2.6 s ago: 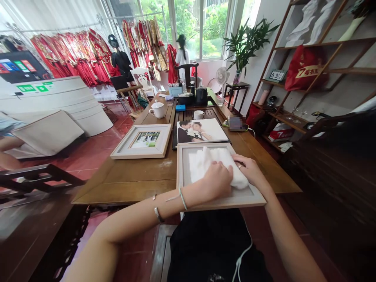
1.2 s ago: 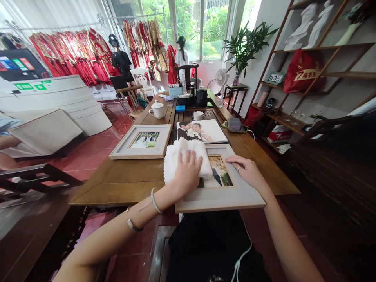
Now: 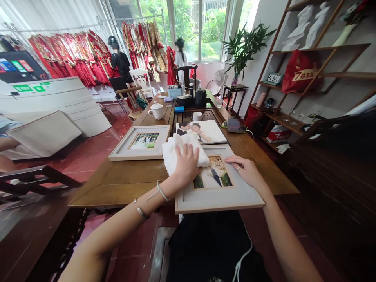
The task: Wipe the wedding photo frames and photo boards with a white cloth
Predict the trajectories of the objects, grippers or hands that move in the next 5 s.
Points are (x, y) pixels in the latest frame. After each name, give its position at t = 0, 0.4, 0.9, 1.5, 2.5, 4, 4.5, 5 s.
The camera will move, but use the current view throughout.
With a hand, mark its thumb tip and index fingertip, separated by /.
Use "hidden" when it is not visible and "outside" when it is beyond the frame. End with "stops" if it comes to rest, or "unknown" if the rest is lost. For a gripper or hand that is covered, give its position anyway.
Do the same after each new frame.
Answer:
white cleaning cloth: (184, 154) (187, 171) (192, 194) (191, 154) (200, 190) (220, 183) (207, 151) (200, 162)
left hand: (195, 167)/(198, 149) (199, 188)/(205, 168) (202, 219)/(212, 188) (202, 169)/(205, 152) (213, 217)/(219, 184) (236, 199)/(234, 176) (213, 160)/(223, 155) (203, 175)/(216, 165)

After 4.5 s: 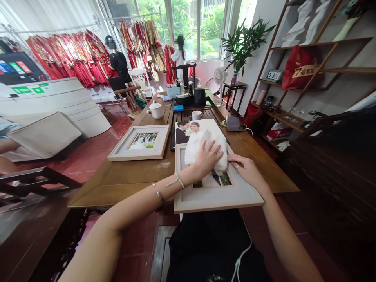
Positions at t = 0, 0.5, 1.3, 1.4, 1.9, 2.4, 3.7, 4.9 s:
white cleaning cloth: (206, 150) (199, 161) (183, 163) (182, 160) (178, 152) (190, 184) (187, 157) (198, 163)
left hand: (212, 159)/(222, 153) (202, 174)/(215, 164) (190, 179)/(195, 161) (188, 175)/(194, 157) (183, 165)/(192, 149) (198, 203)/(207, 177) (196, 170)/(200, 153) (207, 181)/(213, 159)

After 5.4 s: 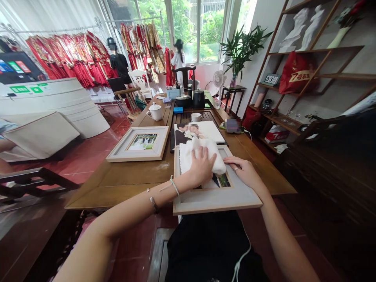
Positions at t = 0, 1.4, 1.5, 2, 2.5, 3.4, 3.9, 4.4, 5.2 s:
white cleaning cloth: (201, 157) (206, 150) (207, 147) (216, 171) (221, 206) (196, 153) (191, 188) (232, 163) (264, 162)
left hand: (210, 173)/(216, 155) (210, 159)/(223, 154) (208, 156)/(223, 153) (226, 185)/(227, 175) (236, 224)/(247, 210) (201, 165)/(211, 150) (193, 208)/(213, 186) (219, 173)/(230, 159) (180, 176)/(172, 169)
right hand: (231, 164)/(223, 163) (231, 164)/(223, 163) (231, 164)/(223, 163) (232, 166)/(223, 164) (231, 164)/(223, 164) (231, 164)/(223, 163) (231, 164)/(222, 164) (232, 162)/(229, 162) (276, 157)/(272, 156)

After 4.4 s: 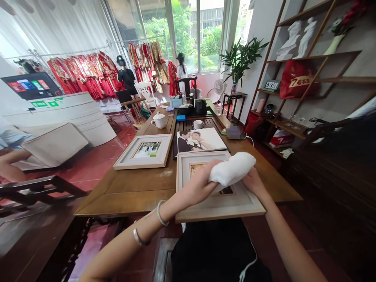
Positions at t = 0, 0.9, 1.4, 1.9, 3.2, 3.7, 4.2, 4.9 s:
white cleaning cloth: (233, 169) (267, 168) (266, 179) (261, 179) (263, 180) (262, 181) (259, 179) (259, 179)
wooden frame with golden-toned wedding photo: (214, 183) (212, 181) (204, 181) (151, 146) hidden (146, 146) stops
left hand: (220, 180)/(230, 165) (182, 182)/(175, 176) (180, 184)/(175, 179) (129, 154)/(132, 156) unknown
right hand: (234, 168)/(231, 168) (278, 162)/(275, 162) (274, 170)/(275, 171) (272, 170)/(275, 165) (273, 171)/(276, 166) (273, 171)/(276, 165) (278, 167)/(279, 162) (252, 174)/(252, 169)

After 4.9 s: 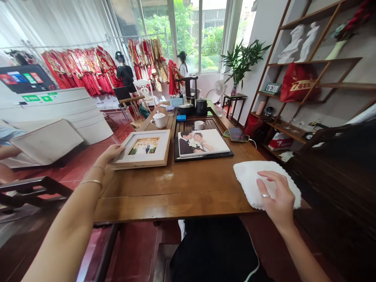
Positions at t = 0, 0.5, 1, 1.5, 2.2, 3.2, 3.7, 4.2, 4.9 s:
white cleaning cloth: (266, 184) (266, 184) (266, 184) (266, 184) (266, 184) (307, 195) (243, 204) (201, 196) (164, 158)
white wedding couple photo board: (203, 143) (203, 143) (204, 142) (207, 141) (209, 171) (216, 185) (206, 184) (226, 194) (226, 194)
left hand: (128, 144)/(126, 144) (130, 140)/(127, 136) (185, 147)/(184, 145) (187, 137)/(186, 138) (177, 175)/(174, 169) (191, 188)/(183, 180) (196, 191)/(182, 178) (178, 188)/(184, 184) (170, 180)/(165, 160)
right hand: (259, 181)/(259, 175) (269, 161)/(267, 157) (222, 142)/(223, 145) (222, 142)/(226, 145) (258, 155)/(253, 152) (321, 192)/(333, 190) (262, 198)/(259, 188) (218, 189)/(219, 180) (234, 177)/(236, 175)

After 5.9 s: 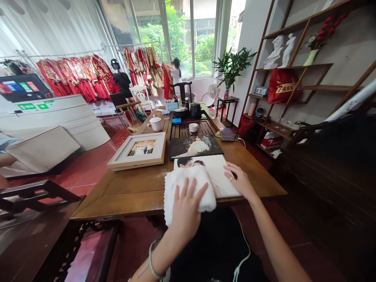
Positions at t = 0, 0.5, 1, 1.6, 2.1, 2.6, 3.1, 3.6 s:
white cleaning cloth: (189, 192) (197, 159) (198, 183) (180, 174) (208, 158) (202, 182) (183, 175) (199, 168)
left hand: (190, 212)/(207, 185) (203, 170)/(207, 156) (200, 202)/(214, 183) (185, 187)/(193, 168) (214, 171)/(221, 160) (202, 205)/(218, 188) (186, 192)/(196, 173) (207, 182)/(215, 166)

